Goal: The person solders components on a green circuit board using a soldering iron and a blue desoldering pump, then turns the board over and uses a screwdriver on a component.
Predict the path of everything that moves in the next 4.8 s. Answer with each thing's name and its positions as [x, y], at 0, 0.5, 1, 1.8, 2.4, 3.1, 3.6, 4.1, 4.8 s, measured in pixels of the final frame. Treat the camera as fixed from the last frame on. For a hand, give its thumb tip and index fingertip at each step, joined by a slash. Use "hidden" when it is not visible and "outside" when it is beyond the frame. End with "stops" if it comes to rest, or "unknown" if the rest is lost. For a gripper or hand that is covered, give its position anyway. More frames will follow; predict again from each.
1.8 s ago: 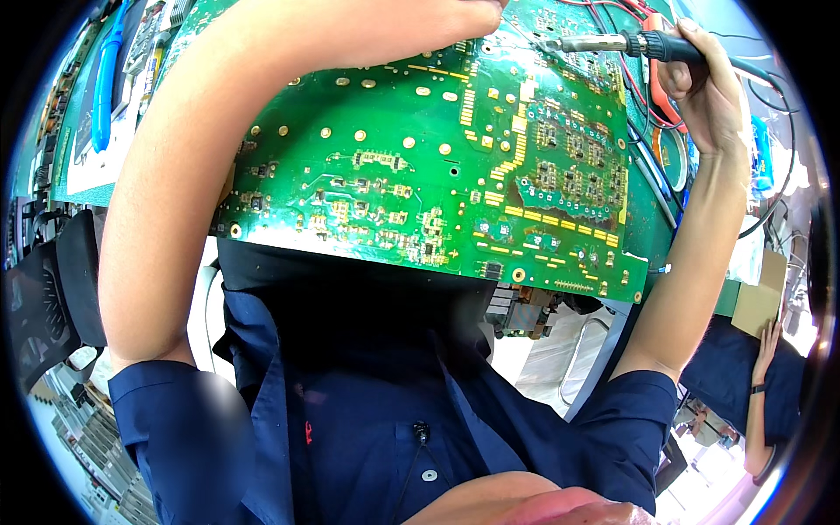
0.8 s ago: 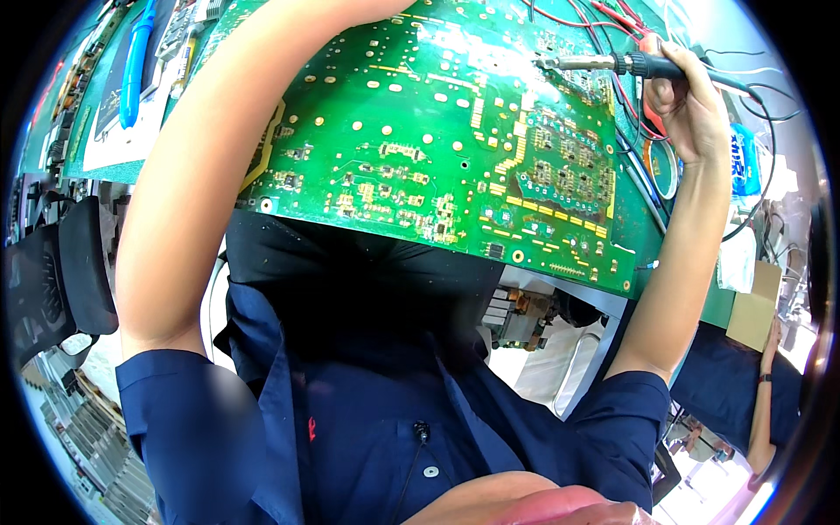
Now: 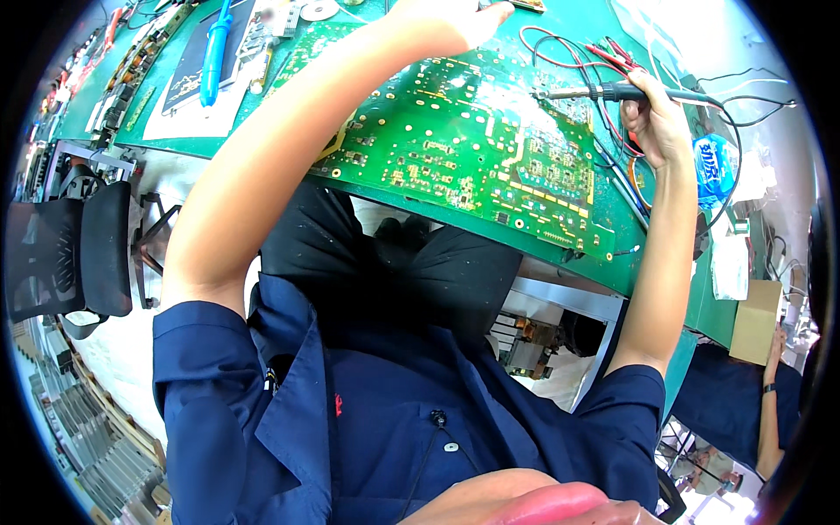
black-handled soldering iron: [612, 92] [610, 93] [611, 93] [601, 83] [606, 84] [605, 84] [614, 80] stops
blue desoldering pump: [215, 55] [215, 55] [223, 59] [174, 60] [512, 45] [427, 3] [83, 227] [156, 232] [205, 176]
left hand: [506, 5]/outside outside [255, 20]/[218, 35] unknown
right hand: [635, 73]/[629, 84] [632, 74]/[632, 85] [636, 71]/[633, 87] [628, 66]/[623, 82] [635, 68]/[617, 67] [632, 68]/[615, 66] unknown

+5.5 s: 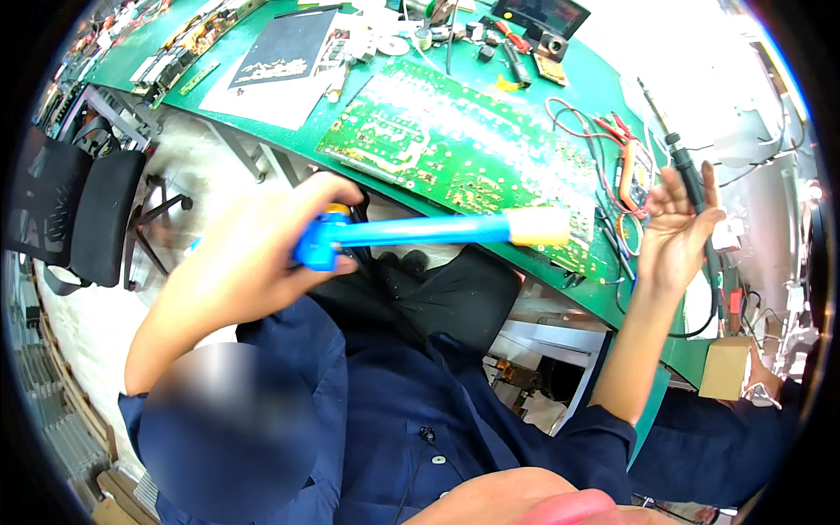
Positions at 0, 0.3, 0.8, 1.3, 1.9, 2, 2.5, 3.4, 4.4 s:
black-handled soldering iron: [681, 157] [654, 184] [630, 209] [627, 224] [646, 198] [664, 175] [627, 144] [604, 143] [606, 145]
blue desoldering pump: [322, 239] [430, 213] [458, 217] [474, 187] [432, 180] [382, 157] [262, 56] [415, 80] [432, 133]
left hand: [337, 265]/[350, 207] [463, 231]/[487, 201] [496, 230]/[515, 211] [554, 274]/[567, 261] [451, 187]/[494, 155] [394, 154]/[424, 116] outside [359, 20]/[393, 20] [368, 54]/[422, 65]
right hand: [723, 211]/[695, 159] [709, 266]/[665, 203] [672, 330]/[622, 215] [614, 344]/[619, 244] [678, 291]/[651, 205] [688, 239]/[669, 180] [654, 127]/[629, 129] [629, 118]/[613, 130] [634, 123]/[618, 132]

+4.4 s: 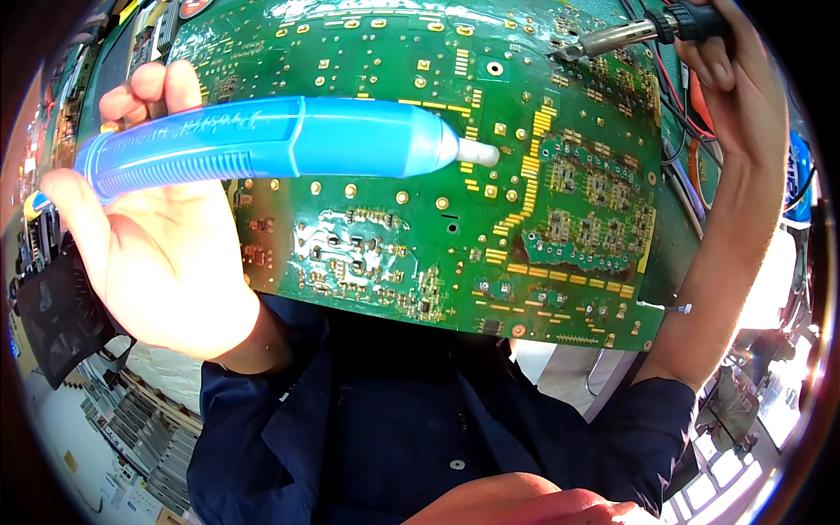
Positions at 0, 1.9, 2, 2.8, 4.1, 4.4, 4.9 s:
black-handled soldering iron: [676, 24] [686, 40] stops

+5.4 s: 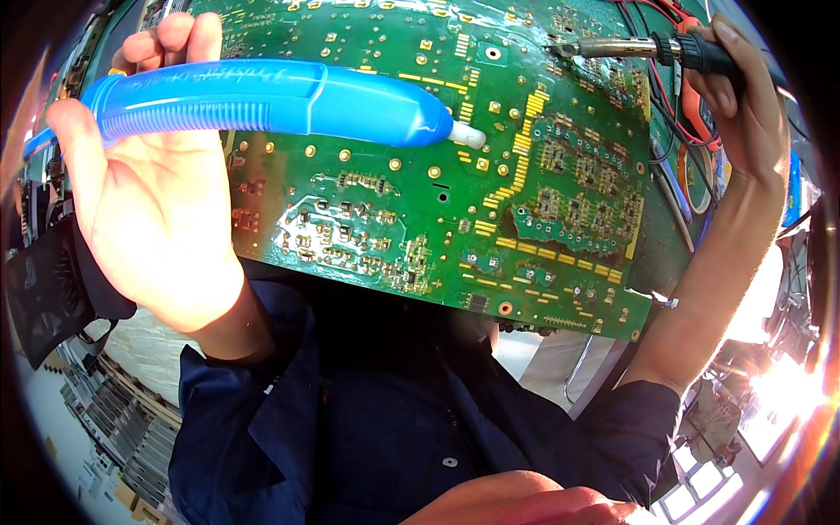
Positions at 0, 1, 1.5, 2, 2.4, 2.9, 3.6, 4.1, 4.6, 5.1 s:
black-handled soldering iron: [676, 50] [676, 48] [675, 47] [670, 41] [661, 34] [660, 34] [659, 35] [659, 39] [659, 38] [665, 48]
blue desoldering pump: [252, 97] [247, 99] [248, 97] [174, 17] outside [525, 7] [412, 26] [477, 114] [283, 41] [176, 65]
right hand: [726, 30]/[695, 34] [722, 28]/[691, 32] [722, 28]/[691, 31] [710, 15]/[693, 33] [708, 9]/[688, 27] unknown

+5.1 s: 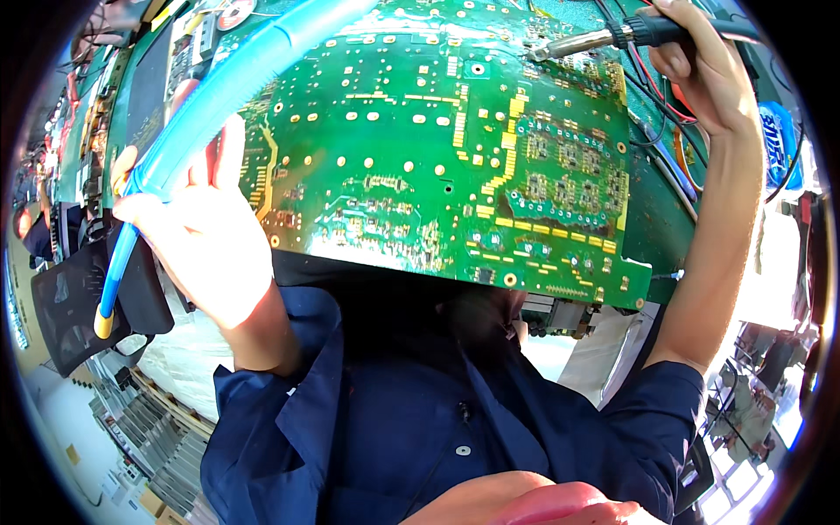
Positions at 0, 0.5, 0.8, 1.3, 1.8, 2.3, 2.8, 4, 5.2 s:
black-handled soldering iron: [635, 33] [671, 67] [686, 77] [688, 25] hidden [809, 293] outside outside hidden
blue desoldering pump: [217, 98] [248, 94] [247, 96] [240, 98] [44, 321] [198, 311] [276, 367] [314, 413] hidden
left hand: [108, 219]/[132, 125] [116, 228]/[133, 137] [109, 233]/[135, 134] [113, 249]/[129, 147] unknown
right hand: outside/[657, 22] [722, 39]/[689, 34] [730, 48]/[697, 39] unknown

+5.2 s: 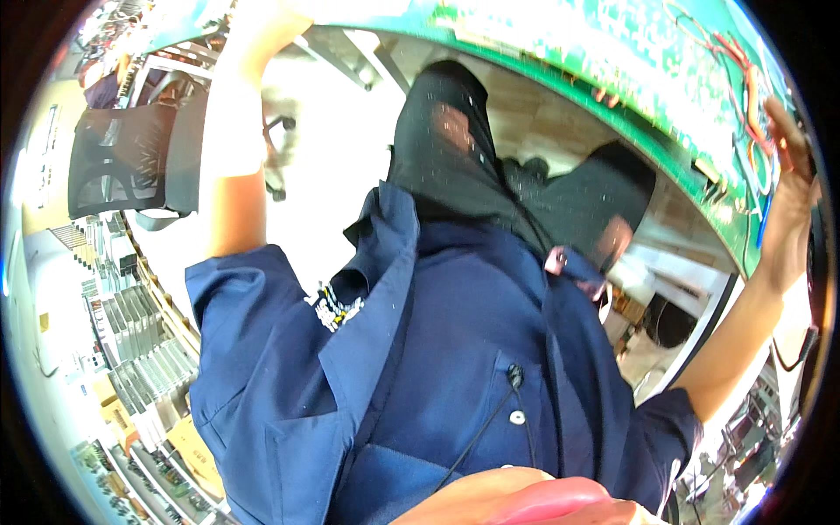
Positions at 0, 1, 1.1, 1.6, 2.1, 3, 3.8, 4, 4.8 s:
large green circuit board: [597, 46] [597, 46] [597, 46] [597, 46] [597, 46] [597, 46] [614, 48] [636, 35] outside
left hand: outside outside outside outside [457, 2]/outside [452, 2]/outside [668, 131]/[675, 132] [643, 87]/[678, 98] unknown

